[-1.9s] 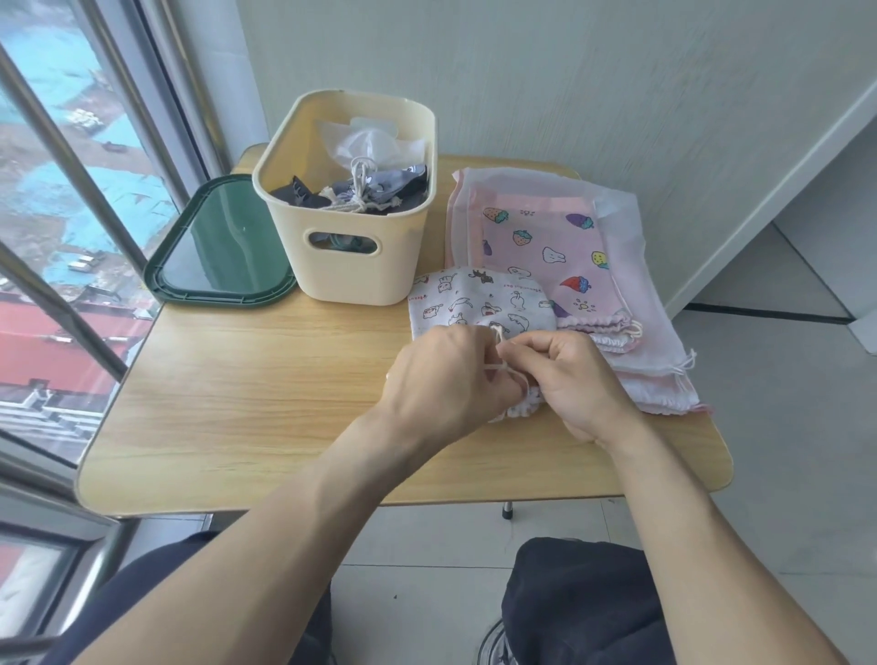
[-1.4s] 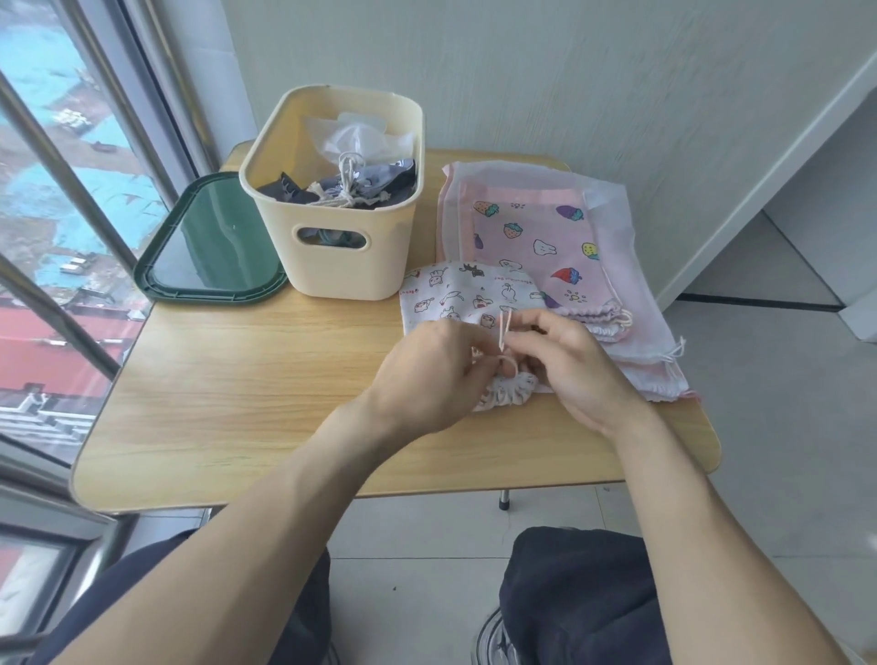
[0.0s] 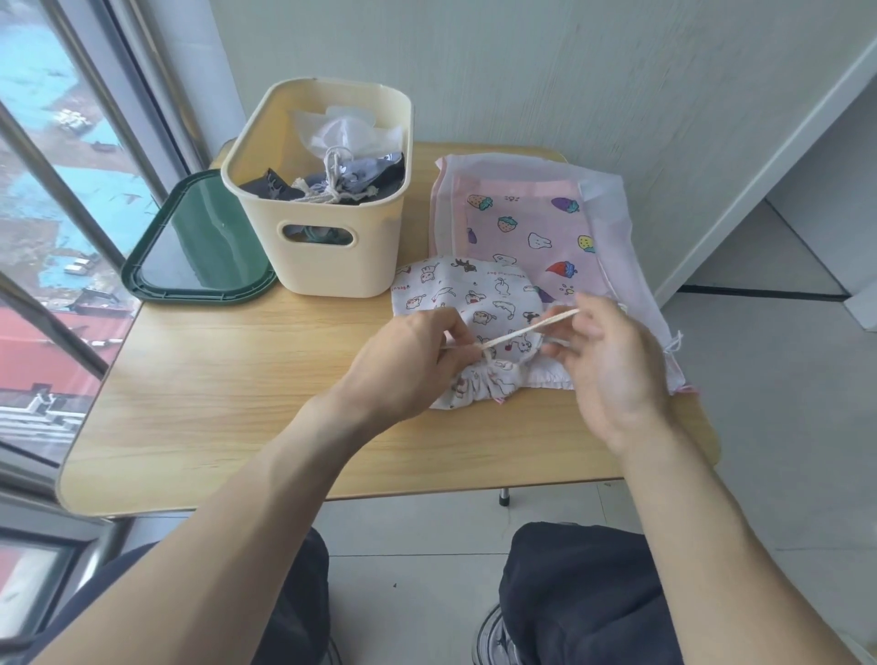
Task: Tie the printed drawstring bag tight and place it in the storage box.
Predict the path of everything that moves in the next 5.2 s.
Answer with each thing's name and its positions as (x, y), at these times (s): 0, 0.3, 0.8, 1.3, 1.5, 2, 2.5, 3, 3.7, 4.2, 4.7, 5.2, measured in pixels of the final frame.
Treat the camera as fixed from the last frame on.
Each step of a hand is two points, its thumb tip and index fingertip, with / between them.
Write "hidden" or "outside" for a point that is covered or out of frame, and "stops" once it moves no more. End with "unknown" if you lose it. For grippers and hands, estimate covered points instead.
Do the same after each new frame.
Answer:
left hand: (479, 345)/(464, 352) (485, 356)/(472, 372) (492, 361)/(469, 368) (462, 330)/(432, 361) (453, 320)/(428, 356) (458, 312)/(436, 349) (476, 339)/(483, 360) (497, 375)/(495, 402) (496, 349)/(479, 381) (493, 353)/(481, 384) (491, 362)/(483, 388) (486, 339)/(479, 348)
right hand: (563, 297)/(548, 335) (609, 291)/(613, 277) (495, 360)/(494, 363) (517, 358)/(516, 366) (504, 366)/(508, 371) (489, 381)/(496, 387) (496, 379)/(511, 396) (500, 346)/(499, 362) (483, 382)/(497, 373) (491, 381)/(507, 390) (492, 342)/(496, 351) (490, 370)/(496, 360)

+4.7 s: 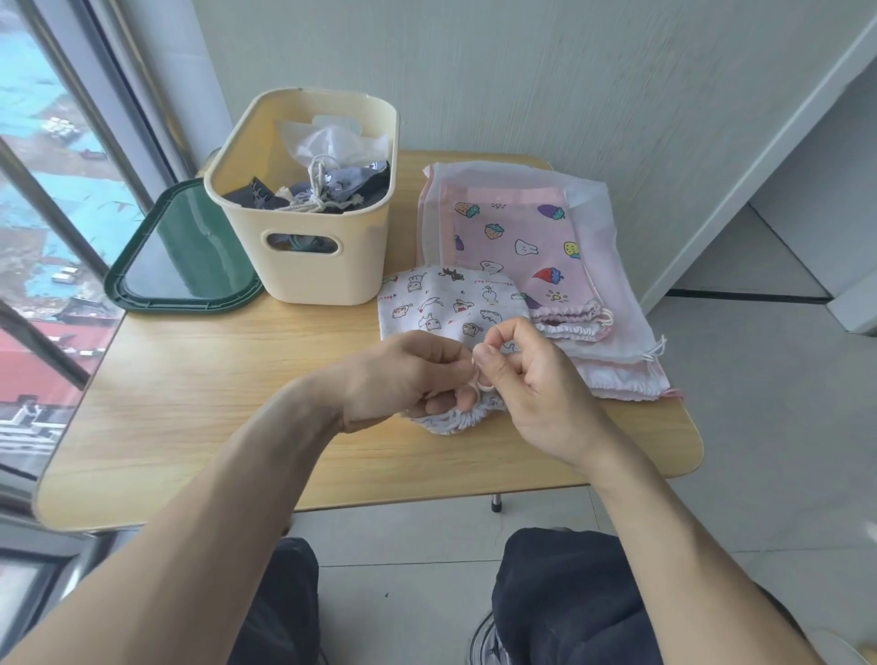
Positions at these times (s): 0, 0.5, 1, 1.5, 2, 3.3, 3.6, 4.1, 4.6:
white animal-print drawstring bag: (454, 332) (457, 328) (459, 327) (458, 324) (457, 328) (466, 335) (460, 323) (462, 318) (482, 305)
left hand: (476, 368)/(468, 394) (471, 346)/(464, 354) (478, 353)/(476, 356) (476, 340)/(484, 343) (470, 343)/(463, 355) (442, 335)/(435, 345) (483, 367)/(443, 378) (430, 277)/(405, 267) (451, 296)/(432, 294)
right hand: (477, 348)/(481, 357) (476, 376)/(481, 366) (475, 374)/(492, 381) (481, 362)/(495, 375) (478, 365)/(485, 364) (461, 410)/(481, 423) (505, 322)/(503, 333) (510, 321)/(553, 260) (537, 275)/(576, 232)

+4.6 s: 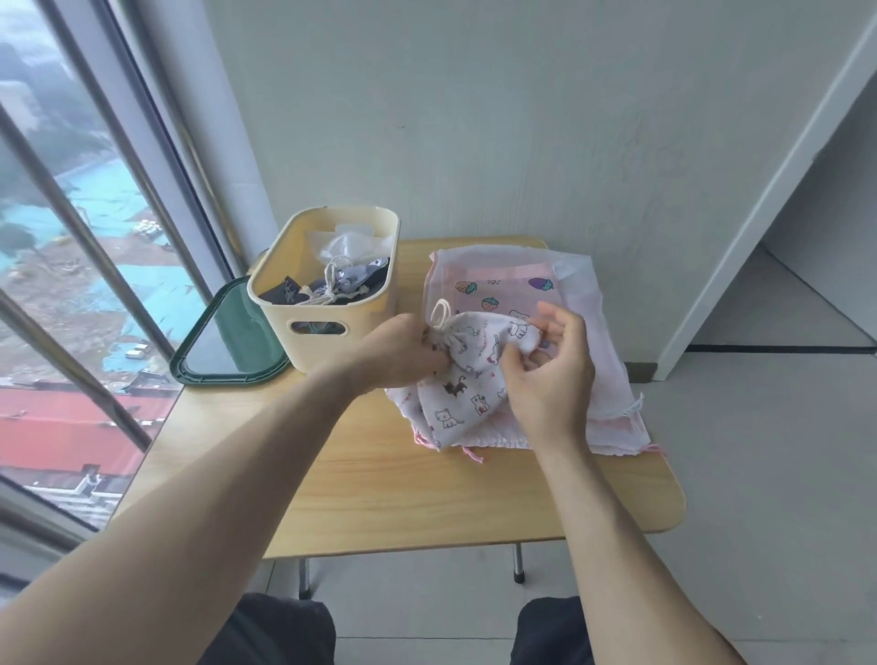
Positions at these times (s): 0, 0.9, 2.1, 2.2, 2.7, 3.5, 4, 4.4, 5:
white animal-print drawstring bag: (466, 370) (340, 242) (339, 251) stops
pink fruit-print drawstring bag: (510, 304) (510, 304) (508, 327) (509, 328) (487, 336) (461, 350) (456, 360) (462, 378) (457, 383)
left hand: (438, 364)/(424, 363) (339, 252)/(316, 266) (488, 385)/(469, 376) (481, 383)/(467, 379) (424, 343)/(407, 368) (366, 318)/(366, 349) (408, 351)/(379, 377) (378, 364)/(346, 373) (424, 377)/(445, 355)
right hand: (509, 343)/(539, 307) (512, 345)/(541, 331) (557, 388)/(540, 368) (556, 388)/(538, 368) (522, 354)/(532, 338) (555, 366)/(579, 401) (569, 331)/(568, 380) (548, 356)/(585, 400) (465, 379)/(461, 398)

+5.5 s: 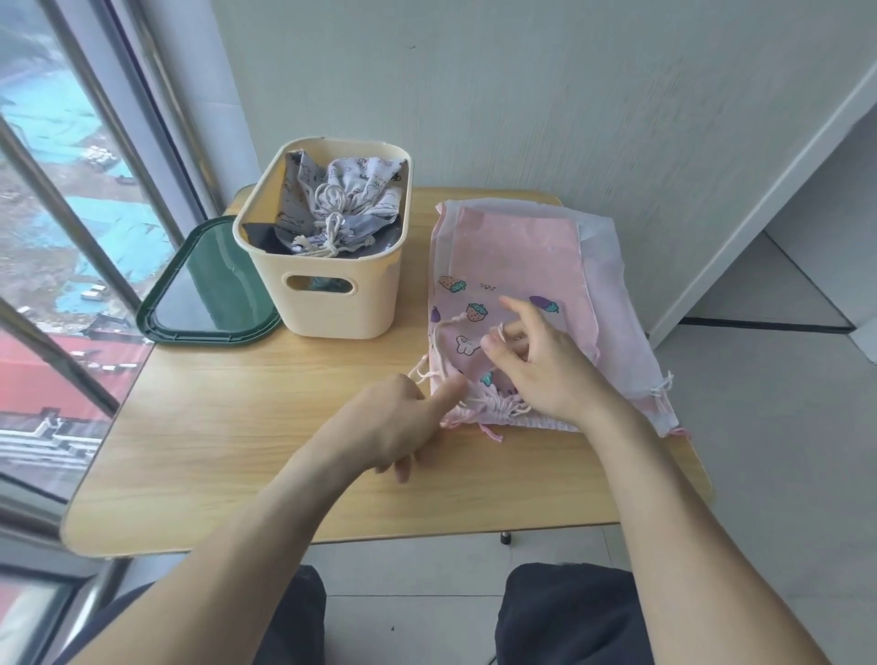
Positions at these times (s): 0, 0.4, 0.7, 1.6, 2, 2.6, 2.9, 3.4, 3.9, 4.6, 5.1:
pink fruit-print drawstring bag: (486, 343) (498, 347) (496, 346) (496, 359) (493, 360) (489, 368) (487, 368) (472, 380) (467, 382) (469, 375) (470, 373)
left hand: (461, 380)/(428, 443) (456, 385)/(452, 413) (449, 374)/(427, 409) (456, 354)/(464, 381) (512, 370)/(496, 379) (498, 379)/(442, 407) (491, 380)/(474, 392) (472, 385)/(479, 406) (504, 431)/(466, 444) (474, 401)/(466, 412) (478, 389)/(472, 404)
right hand: (484, 334)/(498, 294) (537, 359)/(555, 383) (518, 402)/(526, 424) (517, 360)/(518, 378) (496, 405)/(482, 425) (501, 373)/(475, 396) (489, 363)/(485, 407) (478, 370)/(464, 397) (485, 379)/(466, 403) (478, 409)/(493, 346) (482, 398)/(481, 384)

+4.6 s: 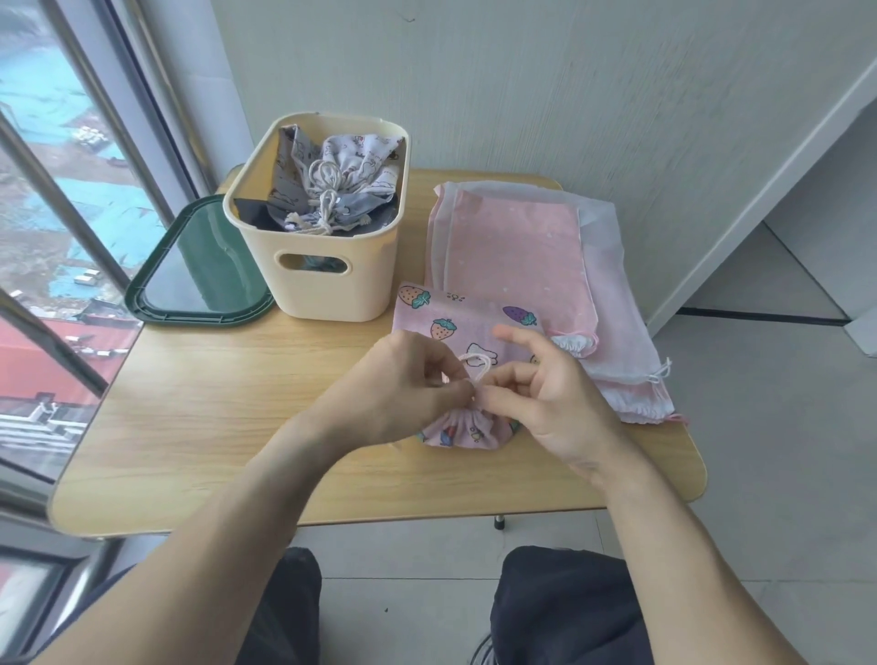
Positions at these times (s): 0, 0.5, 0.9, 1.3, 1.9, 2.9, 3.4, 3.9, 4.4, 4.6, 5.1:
pink fruit-print drawstring bag: (466, 358) (467, 356) (470, 357) (472, 360) (470, 363) (467, 362) (467, 368) (467, 370) stops
left hand: (470, 384)/(462, 395) (475, 372)/(468, 386) (475, 365)/(471, 383) (469, 364)/(453, 387) (462, 348)/(429, 397) (469, 351)/(471, 382) (483, 367)/(476, 399) (476, 374)/(473, 401) (491, 392)/(490, 422) (497, 375)/(487, 409) (494, 381)/(483, 403)
right hand: (474, 393)/(490, 330) (479, 382)/(478, 368) (495, 379)/(493, 402) (603, 304)/(581, 325) (483, 386)/(477, 382) (482, 382)/(505, 408) (508, 370)/(501, 365) (506, 379)/(497, 371) (498, 366)/(507, 368) (504, 386)/(509, 380) (499, 400)/(509, 402)

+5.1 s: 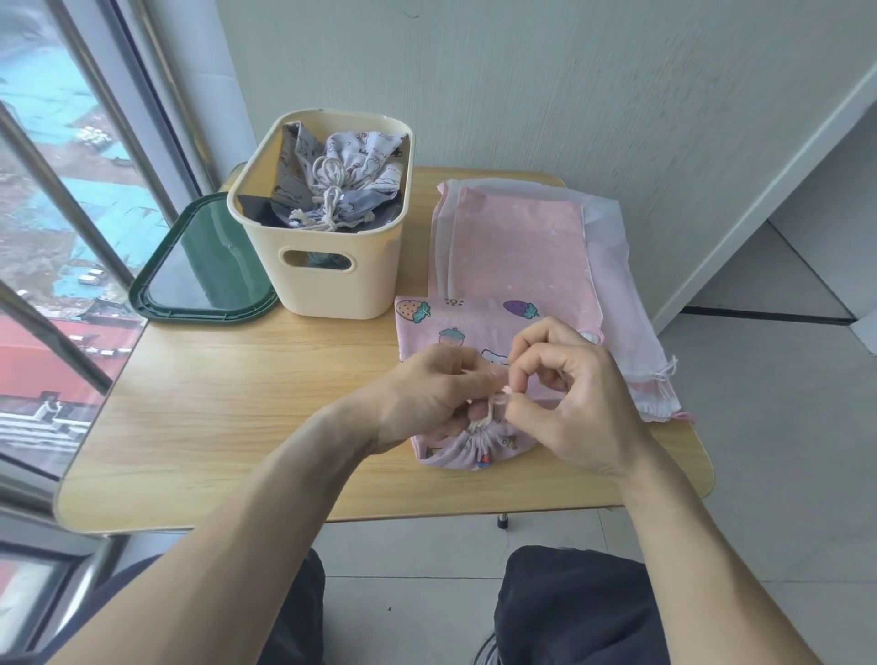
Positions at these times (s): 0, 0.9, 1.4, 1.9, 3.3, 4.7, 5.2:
pink fruit-print drawstring bag: (470, 373) (472, 364) (471, 363) (474, 362) (479, 363) (379, 133) (350, 177)
left hand: (499, 378)/(488, 400) (482, 352)/(471, 361) (483, 348)/(456, 358) (474, 339)/(453, 361) (488, 430)/(444, 409) (354, 77)/(312, 55) (312, 150)/(323, 67)
right hand: (504, 397)/(515, 399) (481, 390)/(488, 392) (481, 378)/(502, 391) (490, 383)/(490, 376) (506, 364)/(510, 376) (554, 328)/(565, 314) (515, 328)/(518, 316)

